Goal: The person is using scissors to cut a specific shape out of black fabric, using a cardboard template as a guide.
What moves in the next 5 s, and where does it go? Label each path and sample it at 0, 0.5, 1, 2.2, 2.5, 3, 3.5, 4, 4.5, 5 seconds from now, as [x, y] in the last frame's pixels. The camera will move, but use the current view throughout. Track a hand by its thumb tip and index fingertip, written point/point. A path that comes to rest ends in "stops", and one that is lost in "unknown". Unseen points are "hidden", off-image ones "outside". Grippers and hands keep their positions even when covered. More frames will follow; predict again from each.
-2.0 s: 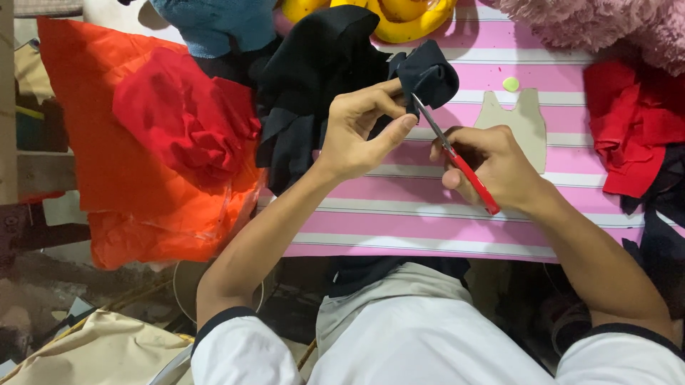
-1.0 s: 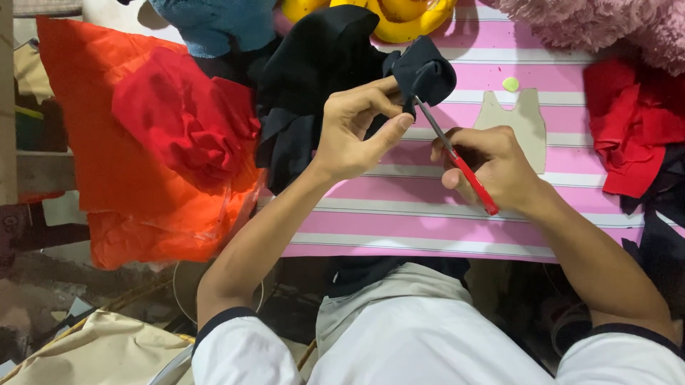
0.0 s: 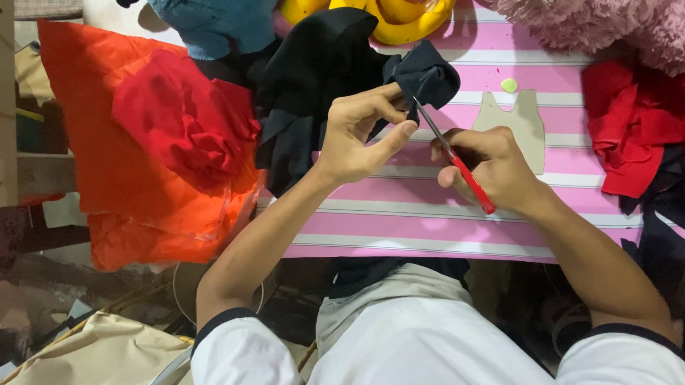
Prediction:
red-handled scissors: [452, 156] [446, 159] [446, 159] [509, 107] [552, 89] [564, 78] [520, 91] [504, 100] [576, 63] [619, 54]
black fabric: [340, 86] [334, 81] [323, 81] [355, 92] [360, 89] [359, 90] [354, 100] [355, 101] [366, 90] [375, 83]
left hand: [411, 126]/[412, 127] [378, 81]/[373, 126] [393, 96]/[377, 74] [428, 157]/[431, 96] [419, 147]/[410, 89] [408, 135]/[385, 138] [384, 167]/[372, 164] [391, 172]/[386, 165] [409, 144]/[379, 136] [408, 133]/[390, 111]
right hand: [431, 177]/[439, 166] [424, 187]/[446, 167] [422, 187]/[448, 167] [462, 117]/[480, 110] [497, 94]/[521, 85] [508, 91]/[534, 68] [479, 105]/[487, 83] [460, 119]/[479, 96] [528, 67]/[551, 50] [564, 57]/[591, 40]

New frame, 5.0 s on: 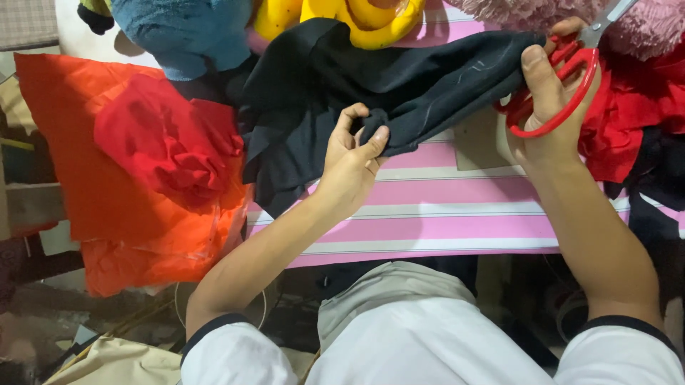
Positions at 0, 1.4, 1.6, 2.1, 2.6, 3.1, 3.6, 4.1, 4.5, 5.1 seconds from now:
red-handled scissors: [583, 45] [537, 61] [524, 66] [441, 138] [432, 147] [425, 155] stops
black fabric: [351, 91] [340, 101] [339, 101] [333, 97] [330, 93] stops
left hand: [388, 137]/[369, 117] [409, 149]/[415, 137] [400, 137]/[404, 116] [375, 121]/[357, 63] [367, 118]/[341, 53] [376, 123]/[357, 64] [381, 123]/[363, 66] [383, 122]/[364, 68] stops
right hand: [532, 51]/[556, 33] [486, 68]/[513, 49] [482, 70]/[504, 54] [430, 185]/[426, 136] [421, 188]/[427, 151] [415, 184]/[410, 164] [422, 185]/[427, 170] [417, 186]/[428, 170] [414, 186]/[426, 169] [418, 186]/[420, 169]

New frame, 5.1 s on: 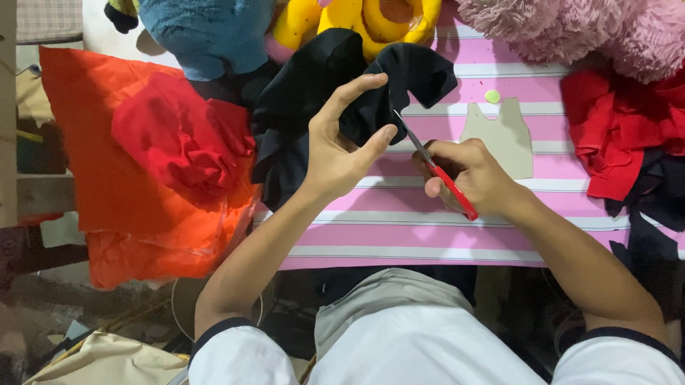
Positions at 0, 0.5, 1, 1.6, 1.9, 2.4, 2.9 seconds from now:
left hand: [394, 125]/[381, 81] [393, 129]/[374, 74] [393, 131]/[372, 73] [397, 140]/[377, 80] [397, 141]/[377, 78] [408, 148]/[393, 89] [409, 148]/[396, 90]

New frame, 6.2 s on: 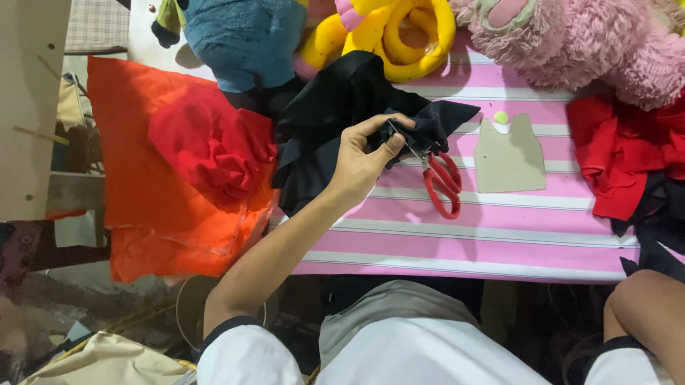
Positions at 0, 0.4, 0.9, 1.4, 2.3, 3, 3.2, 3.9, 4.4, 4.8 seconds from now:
red-handled scissors: [426, 164] [424, 153] [420, 161] [460, 169] [477, 105] [511, 89] [464, 133] [448, 172] [441, 173] [436, 175]
black fabric: [348, 115] [346, 114] [348, 111] [351, 104] [353, 108] [372, 108] [368, 108] [358, 110] stops
left hand: [408, 132]/[417, 120] [398, 122]/[403, 108] [399, 132]/[400, 116] [385, 120]/[399, 113] [378, 153]/[401, 104] [411, 138]/[430, 129] [408, 140]/[422, 112] [393, 130]/[377, 71] stops
right hand: [584, 269]/[582, 244] [460, 177]/[454, 157] [426, 185]/[422, 146] [482, 192]/[452, 175] [496, 123]/[478, 97] [473, 98]/[507, 87] [461, 157]/[441, 128] [447, 194]/[439, 182] [437, 189]/[420, 183] [431, 191]/[421, 189]

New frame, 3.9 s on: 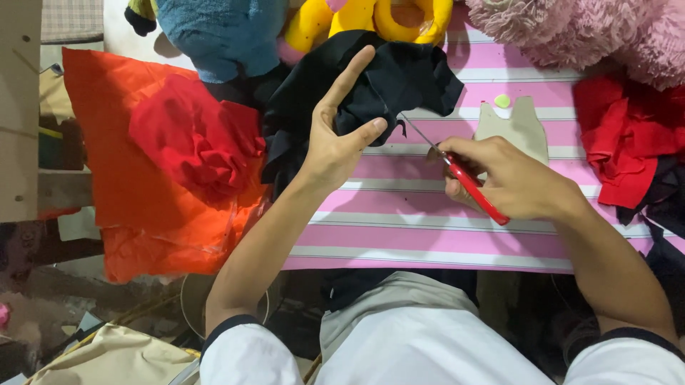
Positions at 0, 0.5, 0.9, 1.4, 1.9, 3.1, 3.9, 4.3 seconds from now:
red-handled scissors: [447, 161] [440, 163] [434, 165] [438, 164] [437, 162] [436, 163] stops
left hand: [387, 119]/[368, 53] [385, 121]/[371, 56] [382, 122]/[369, 57] [385, 124]/[373, 57] [389, 128]/[378, 62] [399, 133]/[375, 55] [388, 123]/[381, 60] [397, 123]/[383, 62]
right hand: [447, 184]/[438, 173] [436, 181]/[418, 174] [430, 182]/[419, 180] [428, 177]/[415, 175] [428, 175]/[417, 173] [428, 181]/[428, 177] [420, 176]/[419, 171] [419, 176]/[424, 178]

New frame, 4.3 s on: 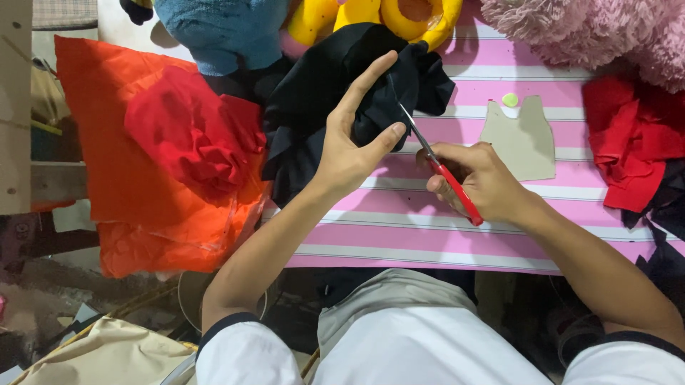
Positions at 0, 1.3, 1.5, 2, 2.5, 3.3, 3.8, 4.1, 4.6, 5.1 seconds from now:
left hand: [404, 122]/[390, 58] [401, 126]/[381, 52] [404, 128]/[383, 53] [420, 144]/[408, 70] [423, 147]/[409, 71] [426, 148]/[409, 72] [426, 148]/[410, 73] [426, 148]/[411, 74] [425, 148]/[411, 74] [421, 147]/[403, 67]
right hand: [424, 177]/[429, 178] [434, 187]/[424, 177] [435, 185]/[424, 175] [440, 186]/[426, 174] [438, 184]/[427, 179] [435, 184]/[429, 182] [433, 181]/[428, 178] [434, 181]/[427, 177] [432, 182]/[422, 175] [441, 192]/[435, 185]

